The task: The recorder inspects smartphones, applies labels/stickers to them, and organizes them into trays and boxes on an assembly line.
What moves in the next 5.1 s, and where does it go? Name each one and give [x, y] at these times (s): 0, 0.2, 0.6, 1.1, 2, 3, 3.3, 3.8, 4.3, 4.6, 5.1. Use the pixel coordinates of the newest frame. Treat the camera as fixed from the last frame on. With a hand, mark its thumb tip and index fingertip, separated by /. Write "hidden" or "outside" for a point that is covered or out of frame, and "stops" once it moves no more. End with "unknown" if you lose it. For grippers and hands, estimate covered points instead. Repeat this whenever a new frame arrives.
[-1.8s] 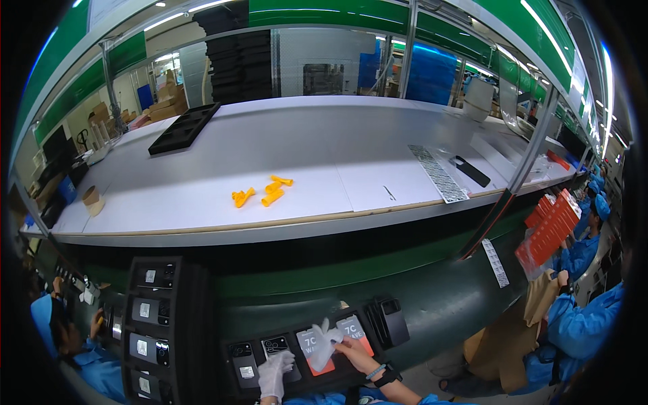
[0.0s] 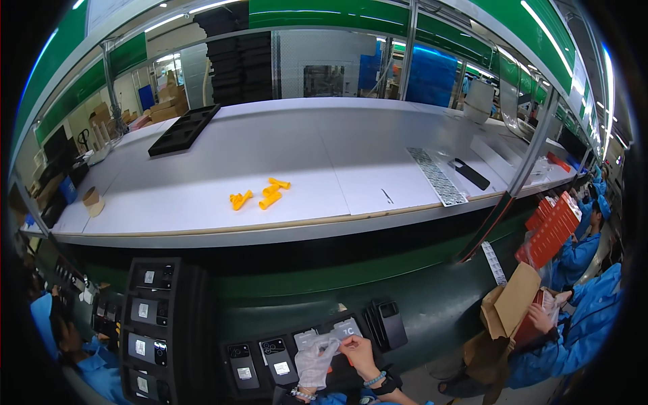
white fabric glove: [326, 347] [325, 350] [333, 348] [329, 343] [335, 337] [356, 337] hidden hidden hidden hidden hidden
left hand: [334, 345]/[330, 344] [331, 345]/[328, 345] [328, 348]/[320, 351] [338, 350]/[332, 350] [354, 347]/[350, 348] [342, 351]/[347, 345] [324, 350]/[325, 342] [257, 346]/[249, 338] [262, 331]/[253, 326] [292, 326]/[279, 316] [335, 352]/[330, 341]
right hand: [338, 345]/[339, 342] [337, 348]/[337, 345] [348, 347]/[347, 338] [340, 349]/[330, 338] [332, 331]/[327, 320] [371, 308]/[352, 300] [328, 306]/[317, 309] [261, 353]/[253, 345] [269, 359]/[262, 356] [288, 364]/[281, 364] [319, 378]/[313, 372]

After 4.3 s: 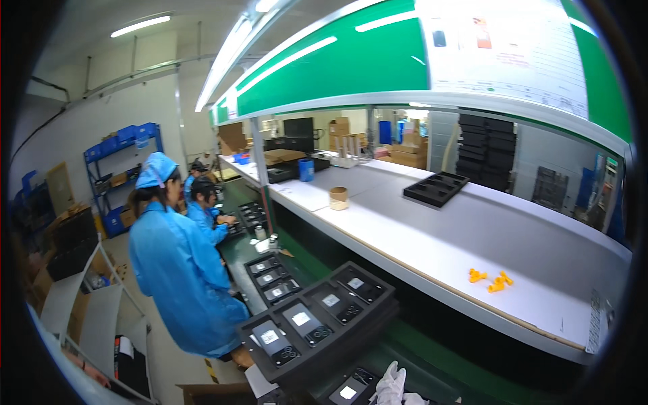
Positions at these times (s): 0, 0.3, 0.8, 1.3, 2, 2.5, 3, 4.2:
dark smartphone with 7C WAVE screen film: [377, 401] [377, 401] [377, 401] [377, 401] [378, 400] [380, 400] [390, 394] [416, 402]
black phone case: outside outside outside outside outside outside outside [421, 399]
left hand: [403, 373]/[399, 366] [422, 385]/[420, 372] outside outside/[397, 404] outside/[370, 391] [382, 400]/[378, 396] [387, 382]/[405, 391] outside/[411, 389]
right hand: [388, 394]/[384, 389] outside/[385, 404] outside outside outside outside outside outside/[433, 393]

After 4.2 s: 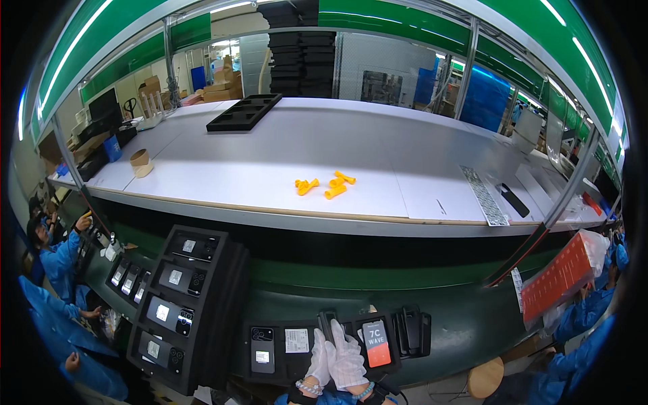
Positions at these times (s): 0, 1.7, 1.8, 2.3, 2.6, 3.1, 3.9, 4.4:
dark smartphone with 7C WAVE screen film: [328, 339] hidden hidden [286, 337] [306, 326] [301, 319] [295, 323] [294, 328]
black phone case: [330, 335] hidden hidden [285, 338] [305, 326] [301, 319] [295, 323] [294, 329]
left hand: [342, 351]/[314, 327] [284, 344]/[284, 332] [287, 345]/[287, 333] [300, 339]/[294, 324] [309, 332]/[308, 322] [290, 323]/[295, 327] [283, 330]/[286, 329] [277, 333]/[276, 326]
right hand: [327, 345]/[338, 322] [323, 336]/[326, 319] [324, 337]/[327, 319] [310, 361]/[304, 339] [328, 344]/[327, 328] [334, 335]/[332, 329] [324, 343]/[328, 349] [328, 350]/[324, 340]

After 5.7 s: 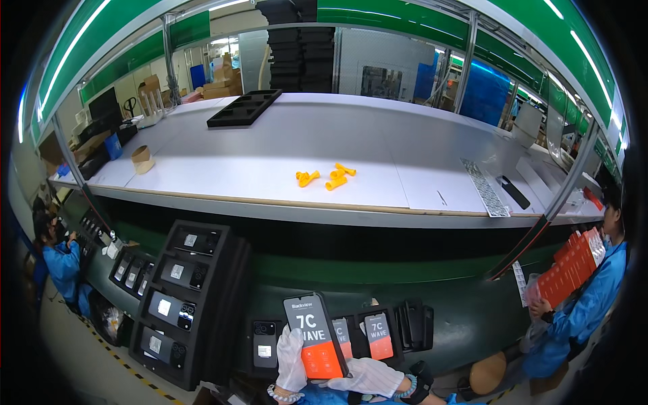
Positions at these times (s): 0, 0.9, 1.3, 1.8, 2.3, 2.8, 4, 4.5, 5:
dark smartphone with 7C WAVE screen film: [315, 337] [334, 350] [306, 343] stops
dark smartphone with 7C WAVE screen film: [264, 345] [264, 345] [264, 345] [264, 343] [268, 344] [271, 344] [326, 320] [322, 322] [313, 326]
black phone case: [317, 337] [322, 357] hidden hidden hidden hidden hidden hidden hidden
black phone case: [415, 324] [415, 324] [415, 324] [414, 325] [420, 324] [422, 321] [328, 318] [323, 320] [313, 325]
left hand: [307, 345]/[292, 324] [312, 353]/[312, 345] [294, 338]/[291, 340] [275, 348]/[256, 341] [282, 347]/[255, 342] [283, 349]/[259, 346] [319, 348]/[311, 331] [331, 342]/[327, 330] [301, 320]/[326, 318]
right hand: [330, 384]/[334, 376] [334, 392]/[340, 399] [395, 333]/[388, 335] [419, 324]/[429, 322] [434, 320]/[443, 319] [435, 314]/[445, 309] [317, 336]/[333, 304] [317, 337]/[328, 308] [312, 354]/[314, 325]

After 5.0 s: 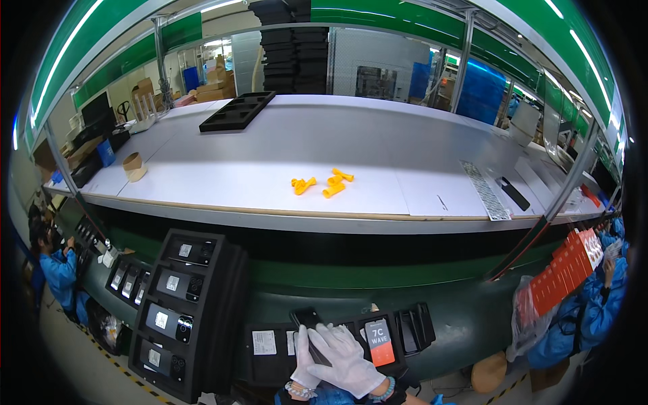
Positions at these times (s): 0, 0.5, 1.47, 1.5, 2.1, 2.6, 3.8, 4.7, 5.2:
dark smartphone with 7C WAVE screen film: [315, 338] [320, 329] [377, 295] [378, 295] [324, 343] [320, 355] [315, 352] [308, 365] [286, 375]
black phone case: [315, 336] [322, 328] [377, 295] [378, 295] [325, 343] [320, 355] [315, 352] [307, 365] [286, 375]
left hand: [302, 330]/[328, 326] [312, 336]/[300, 313] [233, 322]/[242, 298] [244, 317]/[248, 295] [304, 318]/[307, 297] [313, 344]/[317, 308] [292, 335]/[286, 306] [281, 361]/[281, 345] [265, 365]/[256, 346]
right hand: [314, 364]/[316, 335] [342, 354]/[345, 341] [396, 321]/[371, 319] [399, 321]/[375, 319] [360, 365]/[348, 363] [369, 345]/[361, 330] [352, 376]/[337, 370] [331, 389]/[324, 399] [319, 390]/[313, 397]

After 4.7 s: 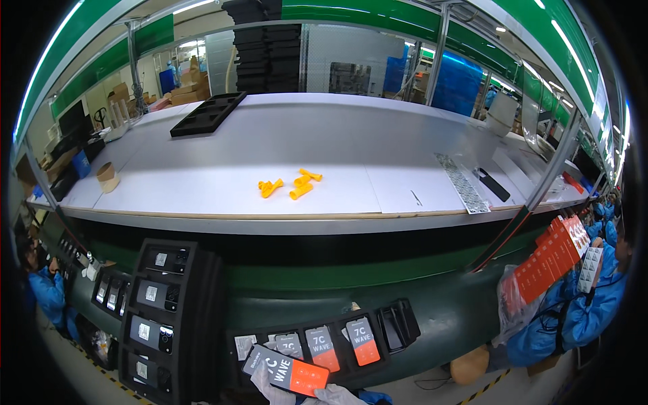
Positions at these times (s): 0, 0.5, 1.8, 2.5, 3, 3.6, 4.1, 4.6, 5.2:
dark smartphone with 7C WAVE screen film: [287, 371] [266, 382] [263, 378] [243, 363] [243, 363] hidden hidden hidden hidden
black phone case: [287, 371] [269, 381] [267, 377] hidden hidden hidden hidden hidden hidden
black foam tray of four phones: [155, 314] [155, 314] [155, 314] [155, 314] [155, 314] [170, 328] [216, 334] [316, 353] [305, 352]
left hand: [261, 368]/[260, 351] [245, 372]/[235, 354] [239, 369]/[234, 361] [235, 395]/[225, 389] [137, 379]/[121, 373] outside [213, 385]/[232, 379] [250, 382]/[247, 378] [264, 364]/[250, 357]
right hand: [315, 393]/[310, 402] [303, 394]/[299, 401] [281, 380]/[276, 382] [246, 330]/[249, 325] [188, 366]/[207, 351] [267, 376]/[262, 362] [313, 353]/[319, 341] [385, 343]/[393, 335] [392, 328]/[412, 308]

